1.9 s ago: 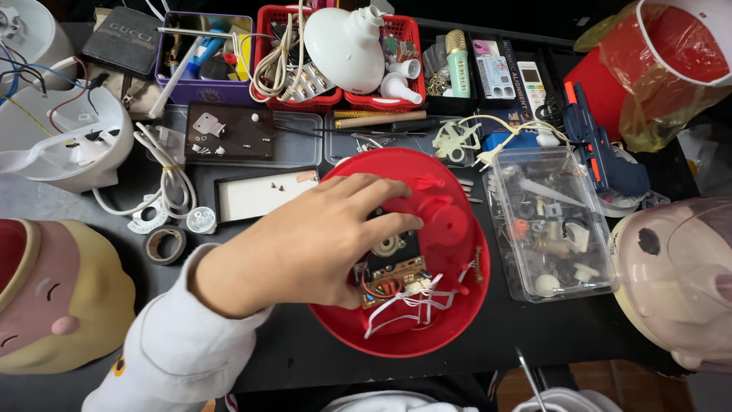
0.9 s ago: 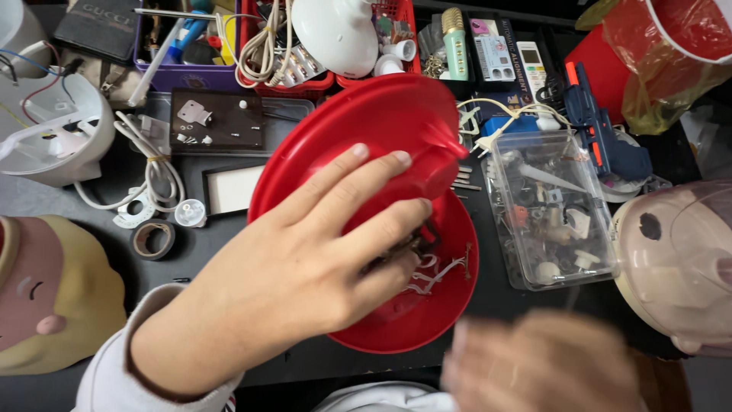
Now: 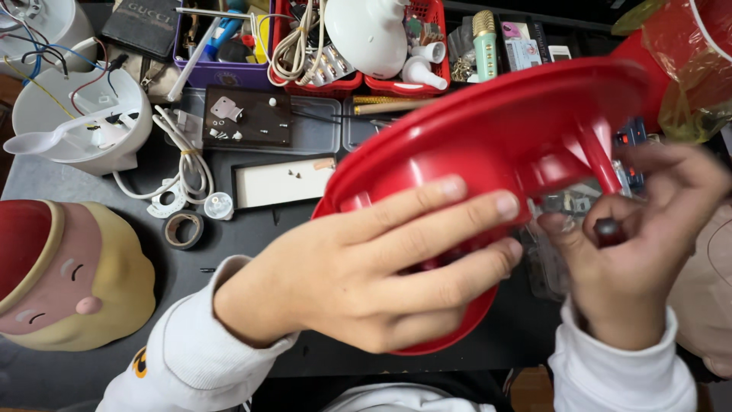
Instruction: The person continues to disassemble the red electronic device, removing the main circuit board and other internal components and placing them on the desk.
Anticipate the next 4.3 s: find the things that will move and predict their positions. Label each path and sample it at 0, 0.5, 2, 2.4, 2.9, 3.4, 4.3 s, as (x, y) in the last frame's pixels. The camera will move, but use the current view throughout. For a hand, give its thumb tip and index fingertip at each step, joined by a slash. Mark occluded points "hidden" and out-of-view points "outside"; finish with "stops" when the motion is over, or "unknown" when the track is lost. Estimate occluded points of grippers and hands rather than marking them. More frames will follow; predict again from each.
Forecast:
red plastic inner housing with black mount: (486, 154) (566, 121) (501, 136) (473, 147) (479, 133) (436, 180) (438, 245)
red round base bowl: (423, 298) (423, 298) (423, 298) (423, 298) (423, 298) (423, 298) (436, 354)
brown circuit board with yellow transformer: hidden (394, 283) (405, 285) (400, 325) (390, 353) (378, 331) (381, 300)
left hand: (462, 301)/(509, 254) (420, 164)/(459, 133) (393, 272)/(394, 274) (386, 307)/(382, 308) (368, 329)/(369, 323) (339, 319)/(372, 312) (344, 313)/(384, 280)
right hand: (548, 215)/(653, 157) (613, 201)/(691, 123) (553, 189)/(594, 151) (539, 192)/(564, 155) (550, 183)/(568, 149) (502, 180)/(500, 158) (475, 226)/(458, 212)

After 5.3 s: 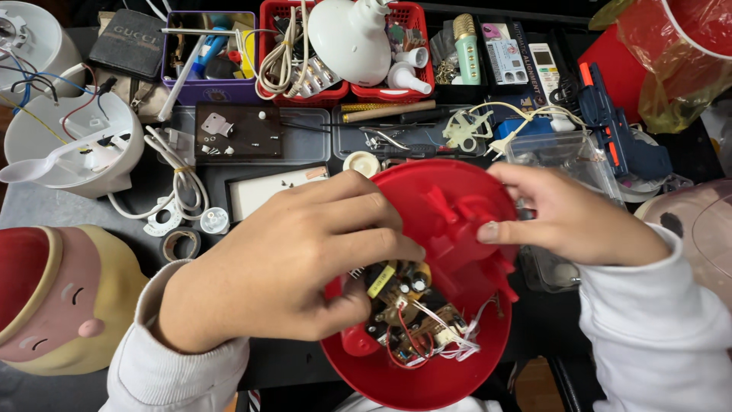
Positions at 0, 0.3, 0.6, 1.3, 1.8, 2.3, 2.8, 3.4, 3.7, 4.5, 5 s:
red plastic inner housing with black mount: (435, 246) (425, 263) (425, 273) (433, 279) stops
brown circuit board with yellow transformer: (387, 278) (403, 284) (423, 297) (435, 281) (429, 282) (423, 274) (426, 264) (414, 253) (422, 254) (413, 239) (419, 262)
screwdriver with red and black handle: hidden (499, 213) (489, 220) (599, 331) (580, 329) (556, 346) (608, 337) (605, 317) (580, 319) (544, 296) (546, 295)
small narrow green circuit board on white wires: (499, 304) (499, 304) (499, 304) hidden hidden (519, 307) (576, 298) (574, 283) (543, 294) (544, 275) (549, 273)
left hand: (354, 282)/(417, 257) (373, 281)/(425, 265) (389, 289)/(443, 280) (405, 280)/(477, 238) (402, 277)/(475, 254) (395, 273)/(474, 248) (423, 269)/(471, 227) (404, 282)/(440, 209) (421, 280)/(443, 218) (374, 262)/(434, 214) (376, 268)/(421, 239)
right hand: (477, 236)/(465, 209) (448, 249)/(453, 228) (436, 247)/(432, 192) (468, 319)/(487, 331) (448, 322)/(465, 321) (513, 315)/(526, 318) (544, 302)/(546, 287) (543, 286)/(534, 276) (528, 295)/(520, 290) (495, 285)/(485, 258) (496, 283)/(488, 254)

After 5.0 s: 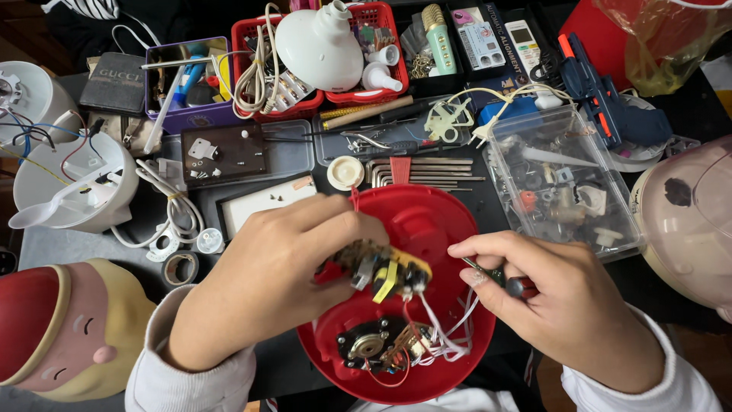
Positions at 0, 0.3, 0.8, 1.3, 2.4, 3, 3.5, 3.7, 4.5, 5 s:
brown circuit board with yellow transformer: (383, 268) (374, 280) (358, 293) (363, 286) (408, 265) (421, 231) (402, 232) (402, 233) (397, 231) (393, 229)
screwdriver with red and black handle: (519, 286) (511, 286) (502, 289) (501, 289) (509, 273) (517, 243) (491, 251) (493, 247) (493, 253) (484, 255)
left hand: (345, 277)/(379, 245) (350, 271)/(374, 258) (333, 279)/(358, 270) (339, 279)/(364, 264) (402, 279)/(409, 211) (346, 210)/(374, 179) (353, 236)/(378, 191) (376, 252)/(368, 214) (364, 250)/(367, 201) (363, 251)/(369, 194)
right hand: (470, 279)/(458, 250) (464, 280)/(452, 256) (458, 279)/(445, 257) (457, 279)/(445, 257) (463, 272)/(448, 267) (472, 238)/(455, 240) (449, 246)/(447, 239) (448, 242)/(451, 232) (446, 256)/(447, 239) (438, 254)/(437, 237)

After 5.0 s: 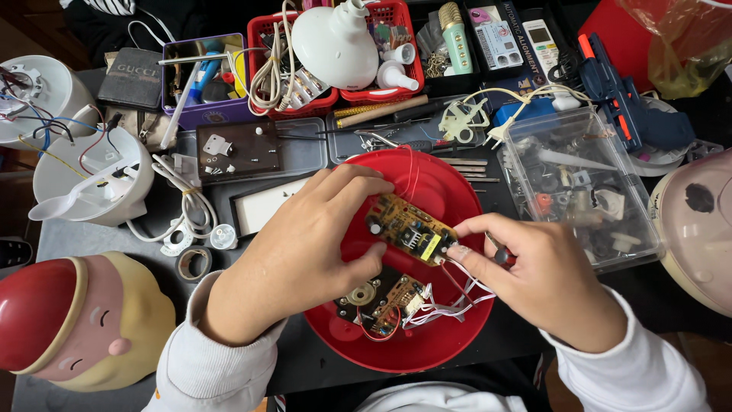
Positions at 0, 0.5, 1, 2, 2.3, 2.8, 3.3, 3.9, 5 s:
screwdriver with red and black handle: (502, 256) (499, 254) (502, 254) (547, 265) (546, 264) (540, 271) (531, 278) (467, 243) (458, 244)
small narrow green circuit board on white wires: hidden hidden hidden (487, 229) (471, 227) (458, 234) (448, 250) (409, 217) hidden
left hand: (381, 249)/(389, 193) (378, 239)/(389, 193) (372, 237)/(387, 191) (377, 247)/(402, 189) (372, 240)/(408, 200) (383, 240)/(409, 192) (386, 249)/(403, 202) (377, 249)/(402, 199) (372, 252)/(411, 199)
right hand: (455, 254)/(454, 238) (449, 254)/(453, 236) (455, 257)/(454, 234) (495, 255)/(474, 247) (493, 247)/(474, 244) (488, 246)/(476, 243) (474, 245)/(470, 251) (431, 211)/(429, 226) (418, 236)/(429, 240)

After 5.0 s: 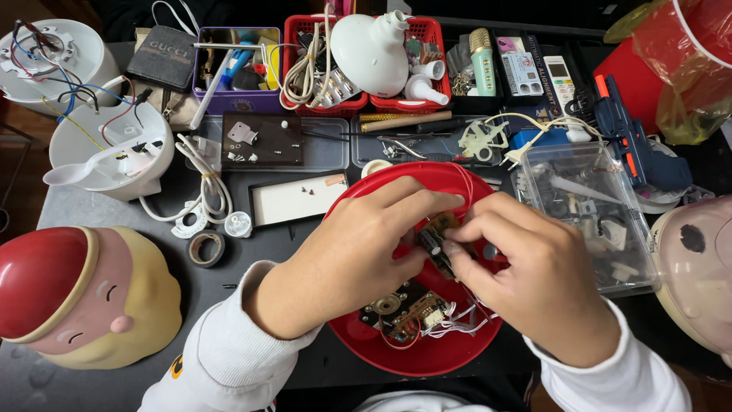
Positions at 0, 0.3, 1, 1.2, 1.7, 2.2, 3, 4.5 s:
red plastic inner housing with black mount: (414, 271) (414, 271) (414, 271) (414, 271) (414, 271) (414, 271) (414, 271) (431, 283)
red round base bowl: (415, 339) (415, 339) (415, 339) (415, 339) (415, 339) (415, 339) (415, 339) (439, 353)
brown circuit board with yellow transformer: (444, 243) (445, 244) (447, 246) (446, 244) (451, 247) (449, 242) (450, 245) (470, 258)
screwdriver with red and black handle: (492, 252) (490, 249) (493, 246) (492, 243) (485, 239) (486, 217) (502, 223) (513, 246)
small narrow green circuit board on white wires: hidden hidden hidden hidden hidden hidden (436, 209) (443, 235)
left hand: (407, 251)/(456, 203) (415, 255)/(459, 206) (412, 247)/(454, 205) (410, 245)/(453, 203) (411, 239)/(452, 190) (413, 229)/(439, 190) (344, 160)/(347, 114) (376, 240)/(357, 226)
right hand: (452, 240)/(464, 245) (457, 237)/(471, 247) (455, 239)/(462, 242) (453, 237)/(459, 236) (447, 233)/(428, 221) (442, 222)/(441, 207) (459, 214)/(446, 208) (480, 233)/(456, 229)

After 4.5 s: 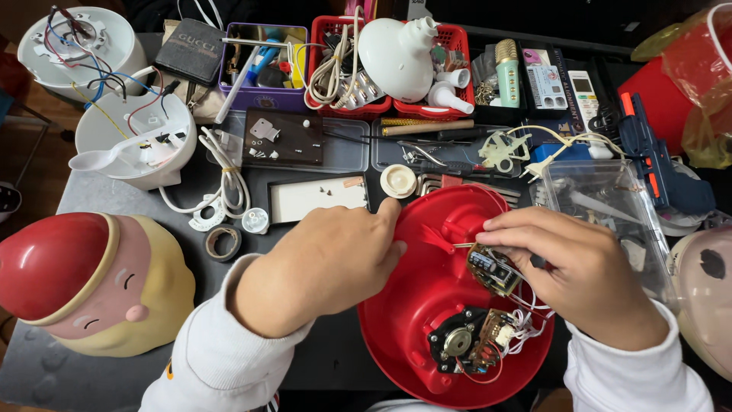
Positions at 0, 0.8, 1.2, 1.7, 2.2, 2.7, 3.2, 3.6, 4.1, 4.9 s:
brown circuit board with yellow transformer: (494, 270) (494, 266) (494, 266) (495, 266) (497, 265) (497, 267) (498, 267) (512, 267) stops
screwdriver with red and black handle: (540, 261) (537, 270) (536, 271) (536, 272) (538, 272) (535, 271) (533, 264) (546, 262) (556, 255) (551, 256)
small narrow green circuit board on white wires: (467, 245) (464, 249) (464, 248) (464, 249) (465, 250) (465, 252) (466, 255) (484, 258) (492, 256) (499, 253)
small flat pink piece: (352, 182) (352, 182) hidden hidden hidden (417, 174) (445, 217) (469, 255) (481, 256) (485, 265)
left hand: (398, 245)/(379, 230) (338, 160)/(344, 165) (334, 177)/(343, 184) (342, 180)/(347, 187) (332, 169)/(341, 163) (422, 187)/(429, 154) (433, 207)/(448, 209) (463, 252)/(467, 262) (488, 266)/(485, 264) (496, 263)/(493, 267)
right hand: (504, 245)/(482, 240) (510, 244)/(486, 242) (513, 241)/(483, 241) (512, 243)/(482, 241) (513, 248)/(484, 235) (507, 250)/(481, 229) (500, 250)/(482, 236) (518, 251)/(499, 239) stops

